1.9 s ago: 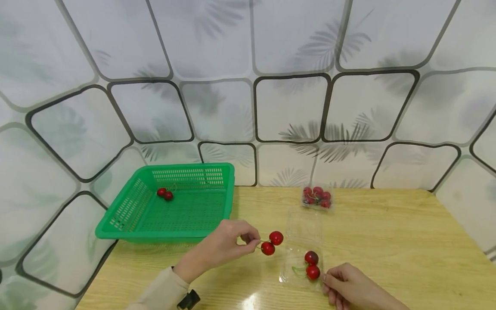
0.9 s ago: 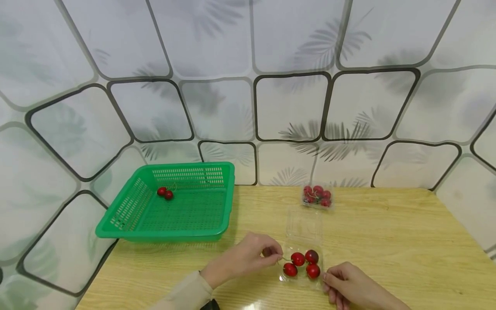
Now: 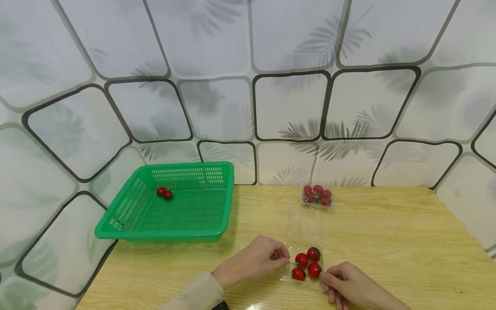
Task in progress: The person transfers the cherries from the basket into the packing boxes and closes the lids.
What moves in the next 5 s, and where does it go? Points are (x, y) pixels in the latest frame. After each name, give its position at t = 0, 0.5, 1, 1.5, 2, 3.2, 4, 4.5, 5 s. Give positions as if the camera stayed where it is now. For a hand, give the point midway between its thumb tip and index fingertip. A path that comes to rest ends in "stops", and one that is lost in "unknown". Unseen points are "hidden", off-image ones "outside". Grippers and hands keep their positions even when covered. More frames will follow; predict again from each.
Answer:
left hand: (289, 261) (291, 269) (293, 267) (282, 263) (268, 266) (254, 259) (236, 210) (218, 187) (198, 191)

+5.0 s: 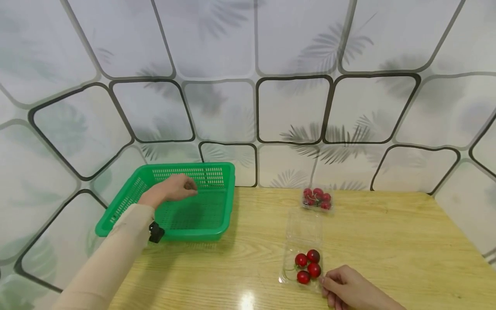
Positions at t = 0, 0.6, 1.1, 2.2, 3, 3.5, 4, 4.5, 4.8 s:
pair of red cherries: (165, 193) (165, 193) (165, 193) hidden (167, 200) (174, 199) (182, 193) (185, 189) (185, 189)
left hand: (199, 191) (186, 170) (185, 170) (174, 194) (175, 198) (177, 193) (180, 185) (174, 184) (181, 183)

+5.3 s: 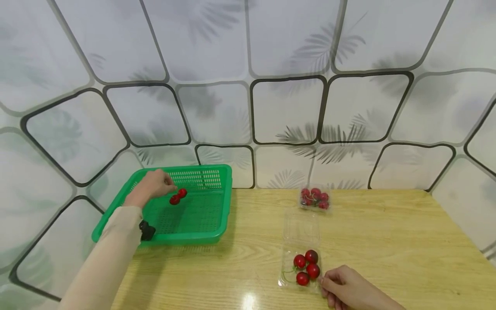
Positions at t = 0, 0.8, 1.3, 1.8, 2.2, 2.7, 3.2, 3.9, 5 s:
pair of red cherries: (178, 196) (189, 190) (191, 192) (194, 193) (204, 197) (232, 214) (265, 243) (281, 256) (286, 268)
left hand: (176, 189) (181, 187) (182, 191) (184, 197) (193, 202) (218, 219) (248, 248) (266, 261) (274, 268)

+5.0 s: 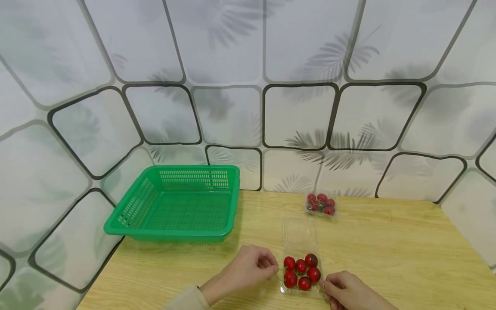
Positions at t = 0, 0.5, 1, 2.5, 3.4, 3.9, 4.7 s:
left hand: (278, 270) (280, 271) (288, 269) (300, 261) (281, 287) (283, 288) (277, 288)
right hand: (322, 291) (322, 292) (322, 292) (320, 291) (321, 286) (321, 228) (312, 217)

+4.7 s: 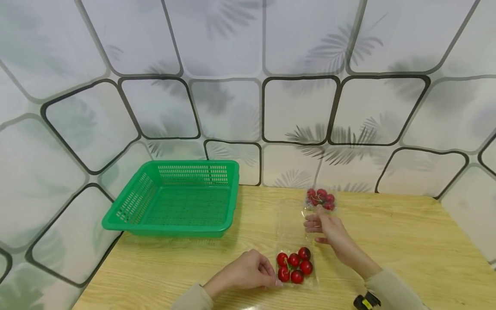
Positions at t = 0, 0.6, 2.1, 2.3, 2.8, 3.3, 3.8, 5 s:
right hand: (312, 212) (310, 222) (299, 259) (299, 261) (298, 263) (298, 266) (301, 261) (314, 283)

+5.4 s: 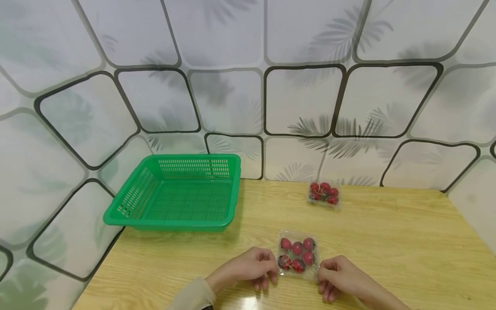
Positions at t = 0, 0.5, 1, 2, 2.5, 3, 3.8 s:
pair of red cherries: (298, 257) (298, 257) (298, 257) (298, 257) (298, 257) (293, 252) (282, 208)
pair of red cherries: (285, 253) (285, 253) (285, 253) (285, 253) (285, 253) (281, 249) (273, 206)
clear plastic clamshell box: (298, 254) (297, 254) (297, 254) (296, 254) (296, 253) (292, 249) (282, 207)
left hand: (276, 270) (274, 270) (275, 270) (275, 271) (275, 271) (271, 264) (243, 262)
right hand: (317, 279) (315, 281) (315, 280) (316, 279) (316, 278) (308, 257) (286, 217)

